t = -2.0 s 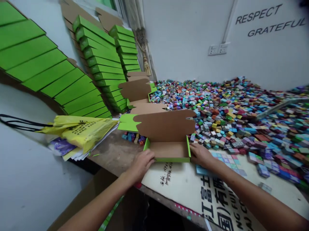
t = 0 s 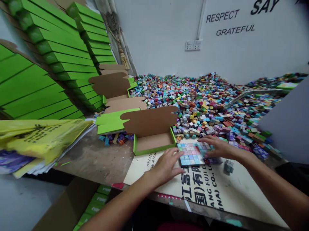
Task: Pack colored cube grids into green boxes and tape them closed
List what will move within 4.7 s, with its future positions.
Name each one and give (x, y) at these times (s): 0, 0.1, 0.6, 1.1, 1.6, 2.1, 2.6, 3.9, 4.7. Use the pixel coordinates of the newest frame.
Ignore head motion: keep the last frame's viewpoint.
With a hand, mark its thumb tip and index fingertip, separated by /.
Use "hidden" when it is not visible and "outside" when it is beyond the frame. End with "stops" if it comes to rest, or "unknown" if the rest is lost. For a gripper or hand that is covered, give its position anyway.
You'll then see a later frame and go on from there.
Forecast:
large grid of colored cubes: (197, 153) (196, 153) (198, 153) (197, 152) (194, 154) (200, 158) (198, 158) (155, 138) (154, 143)
left hand: (183, 172)/(184, 153) (190, 177)/(188, 149) (187, 171)/(190, 147) (211, 170)/(207, 142) (178, 158)/(178, 149) (189, 181)/(187, 147) (188, 177)/(190, 148) (140, 153)/(148, 132) (138, 155)/(142, 151)
right hand: (203, 152)/(198, 141) (211, 163)/(201, 142) (220, 166)/(206, 143) (217, 165)/(206, 142) (200, 153)/(193, 142) (228, 176)/(208, 146) (226, 175)/(204, 146) (171, 144)/(159, 129) (166, 151)/(163, 144)

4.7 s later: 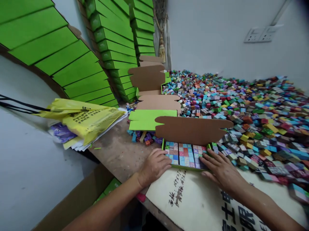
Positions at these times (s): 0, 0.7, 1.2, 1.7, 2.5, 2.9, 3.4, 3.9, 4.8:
open green cardboard box: (189, 140) (191, 145) (190, 145) (176, 140) (180, 141) stops
large grid of colored cubes: (186, 155) (189, 157) (188, 158) (173, 151) stops
small cluster of colored cubes: hidden hidden hidden hidden (227, 151) (238, 164) (242, 175) (245, 171) (247, 171)
left hand: (169, 167)/(173, 163) (173, 168)/(170, 146) (173, 167)/(170, 150) (159, 157)/(157, 144) (228, 168)/(226, 141) (238, 185)/(240, 158) (237, 196)/(248, 170) (234, 177)/(243, 166) (231, 177)/(242, 170)
right hand: (203, 173)/(198, 160) (200, 143)/(199, 142) (198, 142)/(199, 144) (186, 142)/(186, 139) (232, 164)/(227, 142) (243, 173)/(237, 157) (246, 186)/(244, 161) (258, 187)/(249, 167) (264, 179)/(255, 171)

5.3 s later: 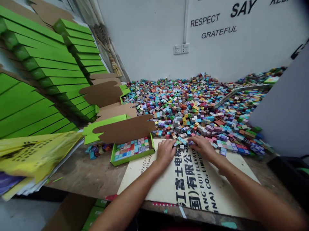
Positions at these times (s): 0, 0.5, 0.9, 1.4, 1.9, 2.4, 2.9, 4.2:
small cluster of colored cubes: (182, 142) (183, 145) (182, 144) (193, 147) (192, 147) (186, 145) stops
left hand: (175, 147)/(177, 140) (173, 152)/(177, 144) (173, 148)/(178, 144) (185, 155)/(187, 149) (186, 151)/(186, 141) (187, 153)/(183, 137) (187, 158)/(184, 140) (186, 157)/(186, 145)
right hand: (191, 144)/(188, 141) (192, 144)/(190, 141) (197, 150)/(189, 143) (203, 147)/(200, 143) (204, 150)/(201, 146) (192, 150)/(190, 141) (192, 154)/(187, 141) (194, 152)/(191, 141)

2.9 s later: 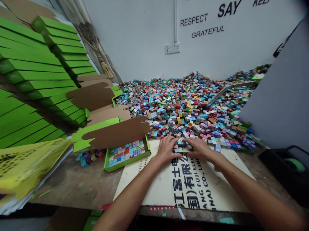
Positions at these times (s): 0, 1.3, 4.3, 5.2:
left hand: (183, 158)/(179, 140) (183, 157)/(182, 145) (169, 160)/(170, 151) (189, 161)/(183, 144)

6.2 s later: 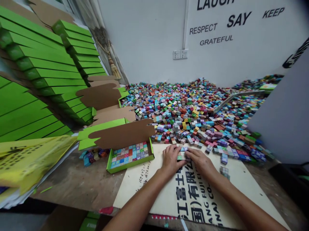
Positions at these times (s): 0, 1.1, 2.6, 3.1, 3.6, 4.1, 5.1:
small cluster of colored cubes: (182, 154) (184, 159) (182, 159) (183, 157) (180, 159) (185, 158) (190, 160)
left hand: (187, 163)/(183, 148) (186, 170)/(186, 155) (183, 167)/(180, 153) (184, 165)/(182, 151) (178, 151)/(176, 139) (190, 165)/(187, 151) (193, 165)/(192, 155)
right hand: (195, 158)/(186, 153) (190, 151)/(183, 148) (189, 163)/(184, 153) (189, 161)/(183, 149) (203, 160)/(199, 152) (194, 160)/(191, 151) (201, 168)/(198, 164)

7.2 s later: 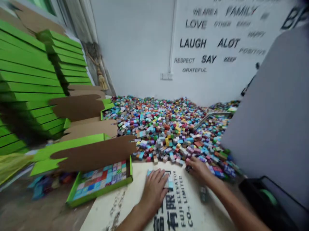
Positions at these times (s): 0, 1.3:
right hand: (194, 170)/(187, 166) (175, 188)/(169, 170)

